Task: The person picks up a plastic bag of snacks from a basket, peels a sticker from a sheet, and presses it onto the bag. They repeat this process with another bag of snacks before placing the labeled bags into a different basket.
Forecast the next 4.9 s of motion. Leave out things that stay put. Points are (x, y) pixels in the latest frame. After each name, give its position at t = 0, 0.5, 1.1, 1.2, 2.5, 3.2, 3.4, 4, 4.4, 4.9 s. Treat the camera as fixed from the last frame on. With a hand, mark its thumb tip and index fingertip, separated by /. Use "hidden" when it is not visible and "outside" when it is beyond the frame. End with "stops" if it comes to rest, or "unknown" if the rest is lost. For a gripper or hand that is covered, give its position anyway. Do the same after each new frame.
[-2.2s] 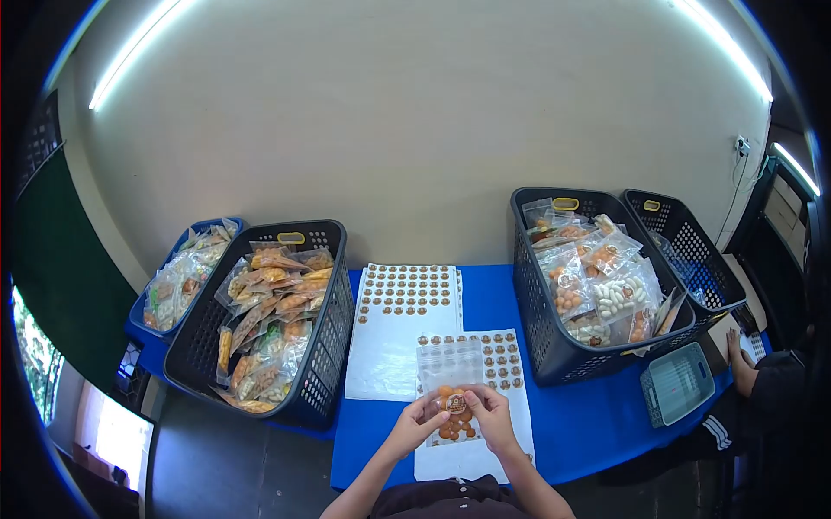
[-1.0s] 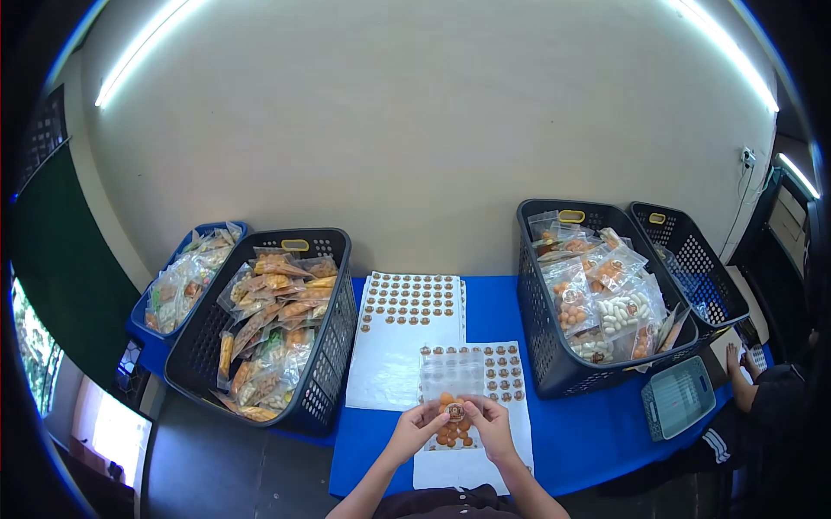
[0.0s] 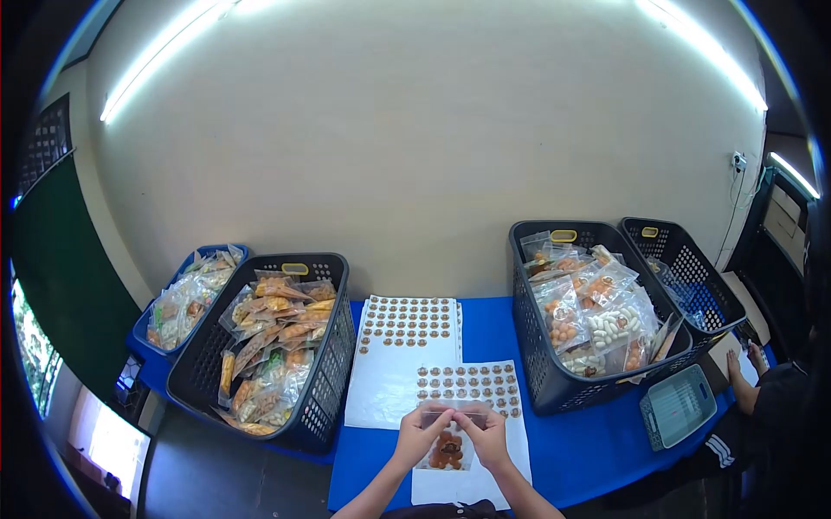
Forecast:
clear bag of orange round snacks: (449, 439) (455, 423) (453, 404) (441, 395) (433, 416) (417, 392) (423, 402) (508, 337) (583, 296) (583, 296)
left hand: (450, 415)/(452, 412) (441, 399)/(444, 396) (450, 419)/(439, 391) (453, 417)/(446, 395) (414, 394)/(425, 399) (425, 402)/(420, 385) (426, 398)/(437, 391) (420, 399)/(433, 392) (350, 398)/(366, 396) (273, 335)/(272, 333)
right hand: (457, 418)/(456, 414) (477, 400)/(471, 397) (479, 405)/(469, 397) (454, 416)/(446, 401) (461, 404)/(455, 403) (449, 411)/(453, 393) (451, 431)/(451, 423) (539, 367)/(534, 364) (591, 328)/(599, 314) (541, 404)/(535, 401)

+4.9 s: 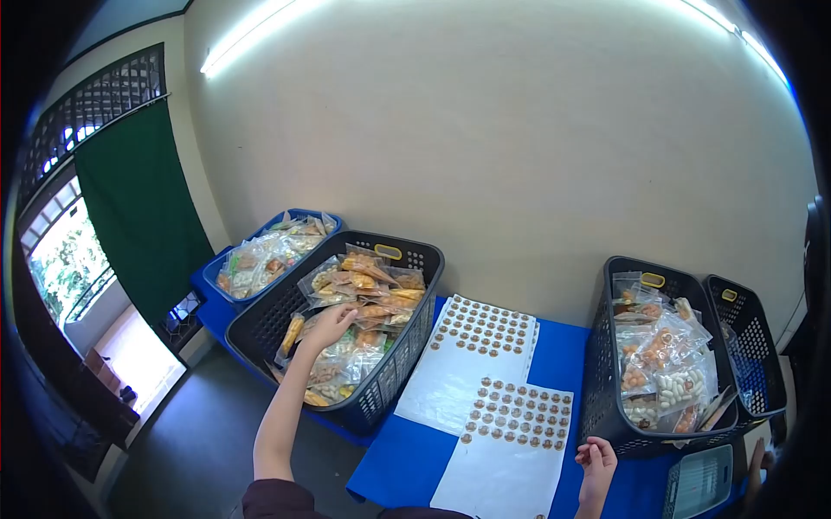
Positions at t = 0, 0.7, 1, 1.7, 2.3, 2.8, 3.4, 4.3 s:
clear bag of brown square snacks: hidden (358, 358) (374, 294) (507, 428) (425, 405) (434, 401) (443, 409) (509, 420)
round brown sticker: (466, 439) (466, 439) (466, 439) (466, 439) (466, 439) (467, 438) (465, 459) (517, 429)
left hand: (357, 313)/(355, 310) (357, 355)/(354, 344) (348, 288)/(352, 271) (471, 424)/(476, 413) (418, 416)/(428, 403) (433, 415)/(435, 403) (444, 425)/(447, 409) (502, 431)/(510, 421)
right hand: (594, 445)/(590, 441) (587, 469)/(584, 464) (555, 460)/(552, 457) (507, 457)/(499, 454) (462, 449)/(475, 434) (465, 447)/(470, 438) (471, 456)/(468, 457) (526, 431)/(527, 428)

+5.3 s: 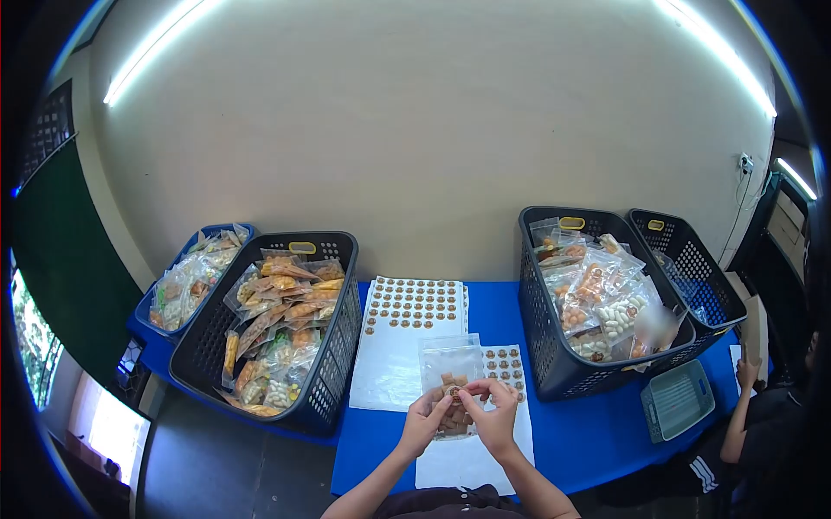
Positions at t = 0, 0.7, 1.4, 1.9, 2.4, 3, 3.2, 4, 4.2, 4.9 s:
right hand: (462, 395)/(469, 392) (486, 386)/(492, 370) (471, 393)/(470, 387) (467, 401)/(470, 393) (477, 396)/(475, 394) (477, 392)/(474, 395) (475, 393)/(473, 392) (474, 391)/(471, 391) (473, 393)/(470, 393) (463, 408)/(467, 401)

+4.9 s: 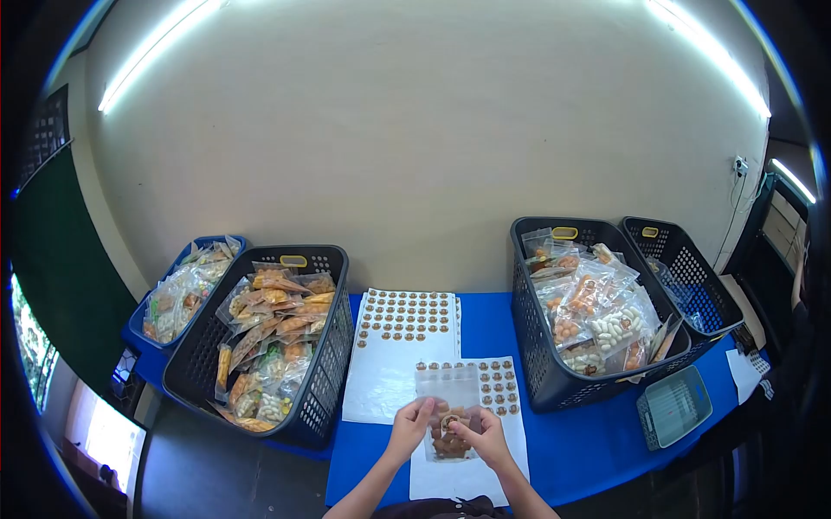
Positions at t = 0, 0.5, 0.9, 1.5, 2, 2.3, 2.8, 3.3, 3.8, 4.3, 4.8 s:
clear bag of brown square snacks: (449, 414) (448, 413) (452, 416) (399, 393) (437, 439) (422, 436) (420, 427) (434, 415) (456, 378) (449, 363) (589, 286)
left hand: (434, 400)/(441, 404) (432, 385)/(435, 382) (451, 404)/(453, 402) (373, 368)/(379, 375) (439, 404)/(448, 405) (429, 416)/(443, 407) (414, 414)/(413, 407) (421, 391)/(424, 393) (440, 411)/(436, 394) (447, 414)/(447, 397) (368, 422)/(374, 413)
right hand: (452, 425)/(457, 418) (448, 425)/(454, 418) (465, 404)/(467, 402) (455, 418)/(458, 419) (441, 430)/(437, 414) (452, 429)/(455, 423) (444, 429)/(452, 426) (456, 416)/(461, 416) (477, 395)/(473, 387) (478, 391)/(478, 389) (552, 322)/(561, 309)

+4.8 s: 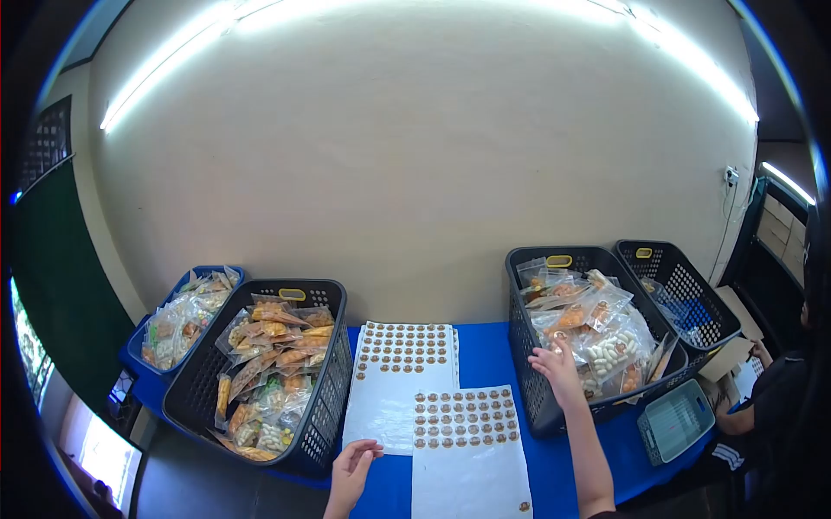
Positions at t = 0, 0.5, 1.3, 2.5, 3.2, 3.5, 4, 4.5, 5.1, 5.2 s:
clear bag of orange round snacks: hidden hidden hidden (428, 433) (355, 430) (369, 429) (372, 431) (399, 431) (437, 435) (437, 436)
round brown sticker: (513, 435) (513, 435) (513, 435) (513, 435) (513, 435) (513, 435) (510, 440) (465, 430) (436, 442) (437, 442)
left hand: (370, 452)/(374, 443) (276, 370)/(278, 365) (299, 399)/(300, 382) (434, 456)/(431, 442) (364, 448)/(358, 435) (381, 449)/(375, 436) (383, 451)/(378, 438) (395, 443)/(404, 438) (428, 442)/(436, 442) (430, 445)/(435, 443)
right hand: (547, 352)/(555, 338) (500, 460)/(495, 461) (479, 468)/(474, 468) (460, 467)/(455, 462) (505, 451)/(515, 433) (505, 452)/(519, 431) (503, 458)/(506, 442) (474, 435)/(469, 430) (449, 445)/(456, 421) (448, 445)/(456, 424)

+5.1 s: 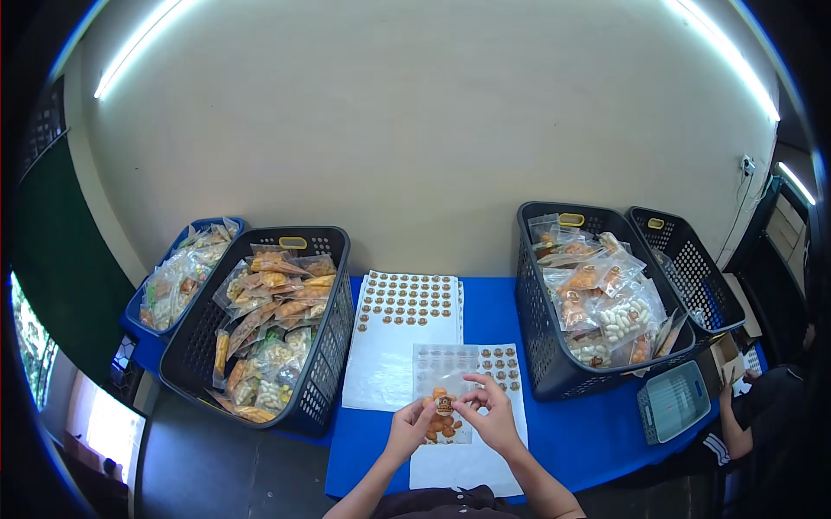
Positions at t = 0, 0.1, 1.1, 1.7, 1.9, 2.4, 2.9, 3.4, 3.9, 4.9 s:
clear bag of orange round snacks: (444, 396) (444, 396) (453, 400) (457, 402) (453, 401) (466, 401) (458, 394) (456, 395) (458, 395) (458, 403)
round brown sticker: (444, 405) (445, 404) (454, 407) (459, 412) (452, 410) (465, 410) (457, 402) (458, 403) (457, 402) (454, 412)
left hand: (433, 403)/(441, 403) (436, 406)/(441, 404) (451, 419)/(450, 410) (453, 422)/(452, 410) (447, 419)/(445, 409) (458, 411)/(458, 407) (452, 411)/(456, 403) (446, 402)/(452, 405) (451, 414)/(454, 405) (448, 405)/(451, 407)
right hand: (456, 408)/(464, 382) (455, 407)/(464, 385) (461, 393)/(465, 390) (466, 401)/(467, 405) (463, 401)/(464, 404) (475, 400)/(475, 402) (468, 409)/(467, 395) (460, 416)/(463, 397) (468, 404)/(465, 397) (462, 412)/(460, 410)

